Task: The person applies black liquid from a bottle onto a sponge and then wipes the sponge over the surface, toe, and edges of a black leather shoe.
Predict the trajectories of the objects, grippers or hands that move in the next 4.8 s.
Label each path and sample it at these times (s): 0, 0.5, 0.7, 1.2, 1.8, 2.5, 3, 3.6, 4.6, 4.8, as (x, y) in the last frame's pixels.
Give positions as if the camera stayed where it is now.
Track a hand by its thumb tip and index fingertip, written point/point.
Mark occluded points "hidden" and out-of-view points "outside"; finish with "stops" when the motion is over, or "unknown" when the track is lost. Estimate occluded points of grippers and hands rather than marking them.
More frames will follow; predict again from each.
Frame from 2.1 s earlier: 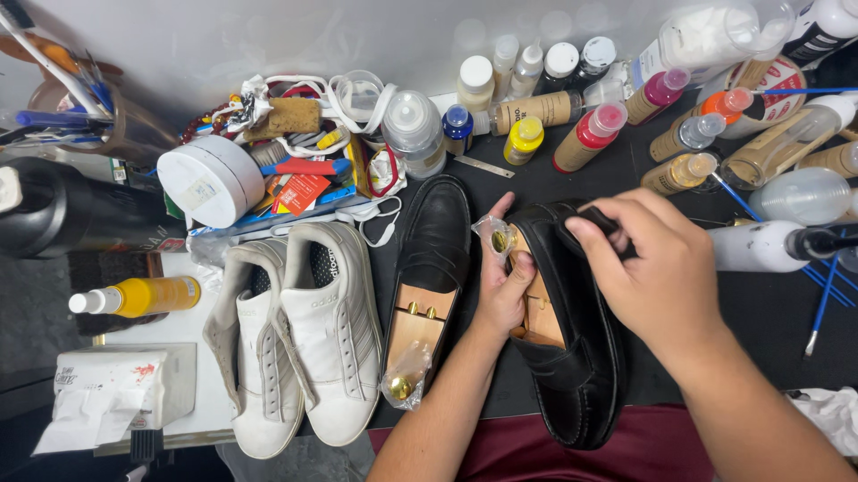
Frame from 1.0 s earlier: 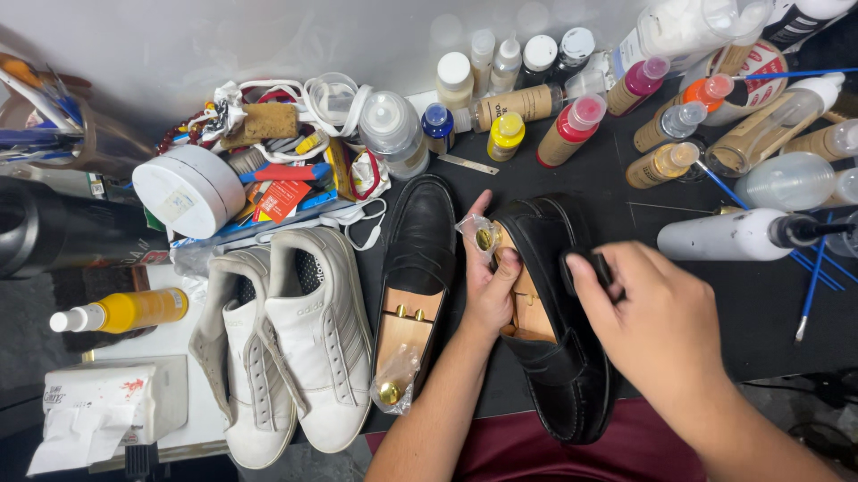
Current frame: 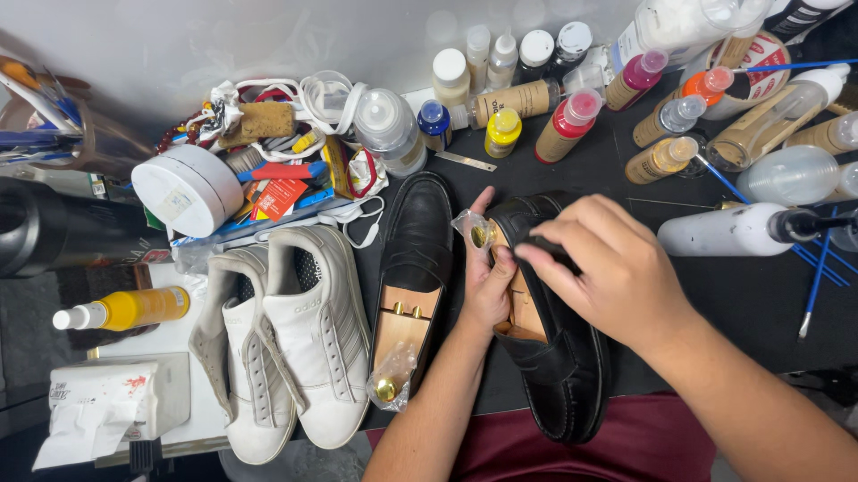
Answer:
black leather loafer: (550, 319) (548, 320) (549, 318) (546, 309) (548, 300) (582, 300) (586, 296) (585, 299) (573, 298) (559, 296)
black sponge applicator: (544, 250) (544, 259) (536, 222) (583, 366) (612, 440) (638, 413) (642, 402) (665, 390) (657, 355) (643, 366)
left hand: (505, 251)/(486, 191) (505, 250)/(480, 189) (503, 250)/(480, 189) (502, 244)/(475, 191) (495, 237)/(469, 190) (566, 221)/(494, 186) (570, 216)/(487, 183) (545, 222)/(459, 190) (535, 231)/(468, 187) (513, 229)/(469, 183)
right hand: (527, 260)/(543, 238) (520, 262)/(538, 252) (516, 229)/(535, 212) (581, 374)/(586, 348) (612, 446)/(614, 429) (636, 422)/(637, 420) (627, 414)/(644, 412) (644, 405)/(665, 406) (653, 371)/(659, 365) (635, 382)/(642, 378)

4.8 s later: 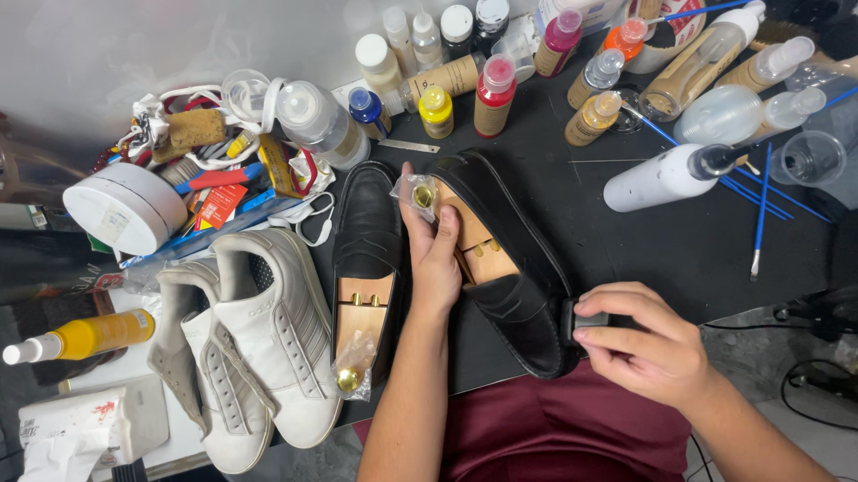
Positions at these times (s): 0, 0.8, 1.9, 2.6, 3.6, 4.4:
black leather loafer: (504, 262) (490, 257) (483, 256) (501, 272) (525, 299) (498, 265)
black sponge applicator: (583, 319) (542, 353) (524, 289) (473, 273) (614, 301) (589, 280)
left hand: (449, 202)/(407, 164) (433, 206)/(425, 162) (429, 210)/(425, 169) (444, 219)/(435, 164) (503, 236)/(522, 185) (487, 183)/(423, 148)
right hand: (580, 335)/(581, 329) (532, 359)/(549, 351) (513, 300)/(536, 295) (467, 287)/(471, 262) (644, 287)/(618, 279) (611, 283)/(613, 260)

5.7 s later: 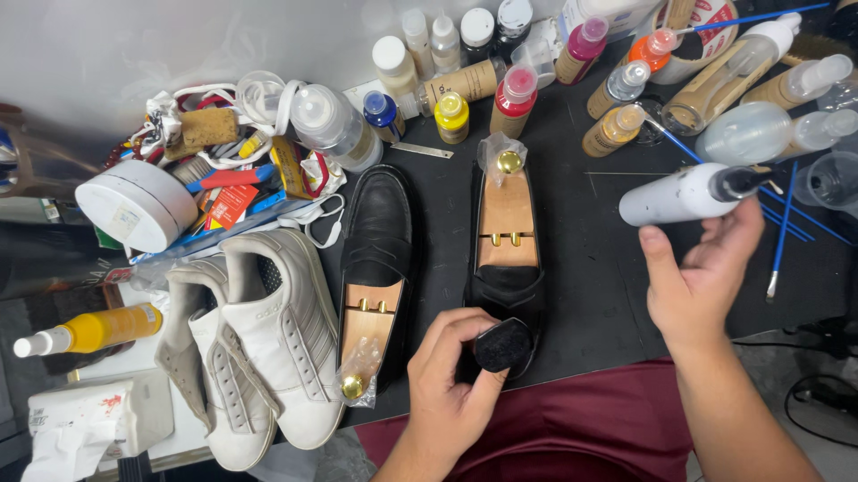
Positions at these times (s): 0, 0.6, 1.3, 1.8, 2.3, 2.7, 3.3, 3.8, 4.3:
black sponge applicator: (501, 344) (512, 331) (502, 332) (501, 330) (498, 330) (493, 332) (493, 327) (525, 335) (584, 324)
white squeeze bottle with black nozzle: (686, 195) (665, 280) (652, 280) (653, 280) (656, 278) (670, 273) (677, 226) stops
left hand: (513, 350)/(496, 326) (504, 337)/(499, 313) (493, 340)/(488, 322) (490, 338)/(486, 322) (490, 338)/(483, 319) (484, 339)/(478, 323) (488, 335)/(483, 311) (524, 339)/(518, 312) (534, 342)/(492, 274)
right hand: (648, 231)/(733, 187) (658, 289)/(649, 290) (654, 311)/(628, 306) (661, 310)/(631, 306) (664, 309)/(637, 306) (685, 294)/(660, 289) (643, 245)/(719, 215) (659, 295)/(737, 288) (589, 337)/(598, 313)

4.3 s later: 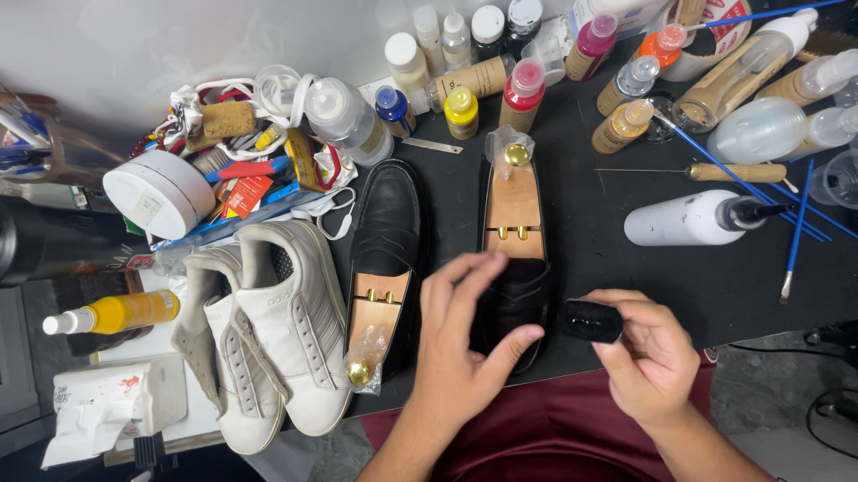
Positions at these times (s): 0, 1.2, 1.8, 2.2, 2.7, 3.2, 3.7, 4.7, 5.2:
black leather loafer: (515, 257) (527, 262) (528, 261) (526, 270) (531, 277) (531, 277) (531, 277) (531, 277) (521, 283)
black sponge applicator: (590, 320) (611, 300) (605, 319) (629, 316) (637, 315) (626, 318) (623, 319) (558, 361) (596, 348)
red paint bottle: (521, 96) (521, 96) (592, 129) (594, 152) (616, 144) (583, 98) (600, 91) stops
small yellow paint bottle: (461, 114) (461, 114) (539, 97) stops
left hand: (538, 336)/(497, 267) (518, 159)/(476, 114) (530, 147)/(524, 114) (502, 150)/(484, 151) (571, 153)/(568, 126) (572, 143)/(555, 87) (543, 101)/(555, 67) (487, 208)/(480, 186) (488, 344)/(493, 283)
right hand: (595, 333)/(605, 310) (625, 310)/(626, 289) (624, 329)/(628, 307) (648, 329)/(654, 307) (654, 331)/(667, 306) (645, 331)/(656, 307) (642, 332)/(652, 308) (560, 363)/(566, 344) (593, 358)/(599, 331)

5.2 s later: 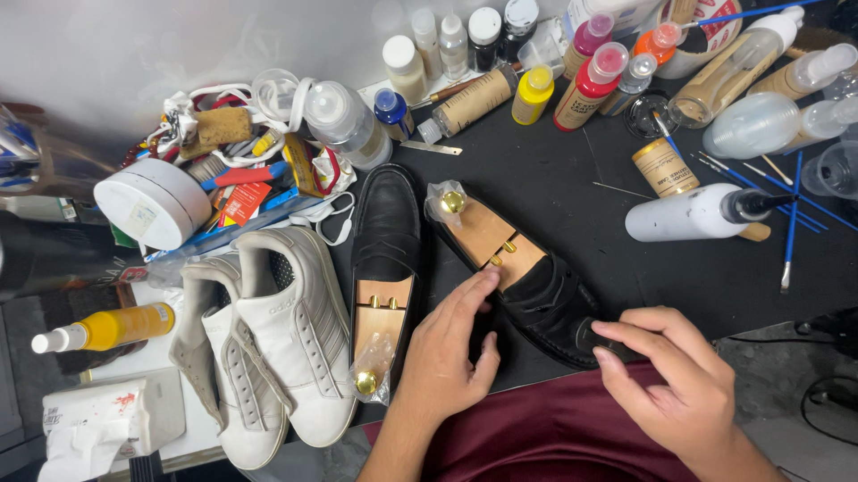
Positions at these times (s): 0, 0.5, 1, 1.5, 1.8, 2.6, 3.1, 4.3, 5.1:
black leather loafer: (520, 274) (524, 271) (526, 270) (521, 266) (524, 267) (523, 272) (523, 269) (572, 291) (577, 291)
black sponge applicator: (599, 337) (634, 333) (590, 262) (568, 304) (570, 298) (584, 277) (572, 291) (655, 302) (597, 340)
left hand: (489, 339)/(492, 276) (458, 290)/(436, 219) (472, 238)/(423, 192) (494, 271)/(500, 261) (510, 276)/(517, 270) (470, 331)/(505, 277) (497, 288)/(507, 266) (516, 300)/(448, 246) (535, 335)/(505, 248)
right hand: (596, 347)/(601, 320) (630, 335)/(632, 314) (584, 269)/(584, 249) (569, 301)/(572, 278) (570, 292)/(568, 272) (583, 291)/(585, 270) (575, 305)/(574, 283) (652, 303)/(670, 286) (601, 354)/(605, 329)

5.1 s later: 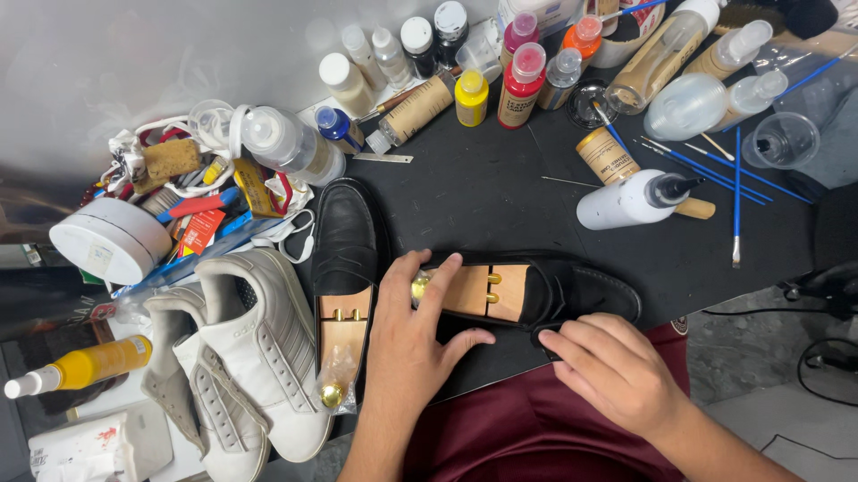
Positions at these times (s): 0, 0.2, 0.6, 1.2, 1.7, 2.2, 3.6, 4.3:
black leather loafer: (526, 292) (524, 284) (526, 279) (518, 279) (464, 304) (446, 285) (443, 256) (443, 259)
black sponge applicator: (548, 337) (575, 298) (575, 317) (640, 283) (545, 257) (513, 199) (458, 248) (467, 231)
left hand: (492, 338)/(452, 256) (491, 348)/(429, 274) (522, 335)/(464, 264) (462, 316)/(466, 265) (476, 383)/(417, 325) (455, 308)/(386, 269) (462, 300)/(418, 231) (459, 304)/(421, 230)
right hand: (555, 350)/(552, 327) (575, 307)/(583, 288) (566, 321)/(581, 305) (650, 285)/(652, 278) (564, 265)/(562, 248) (533, 201)/(525, 193) (455, 255)/(453, 229) (469, 241)/(473, 224)

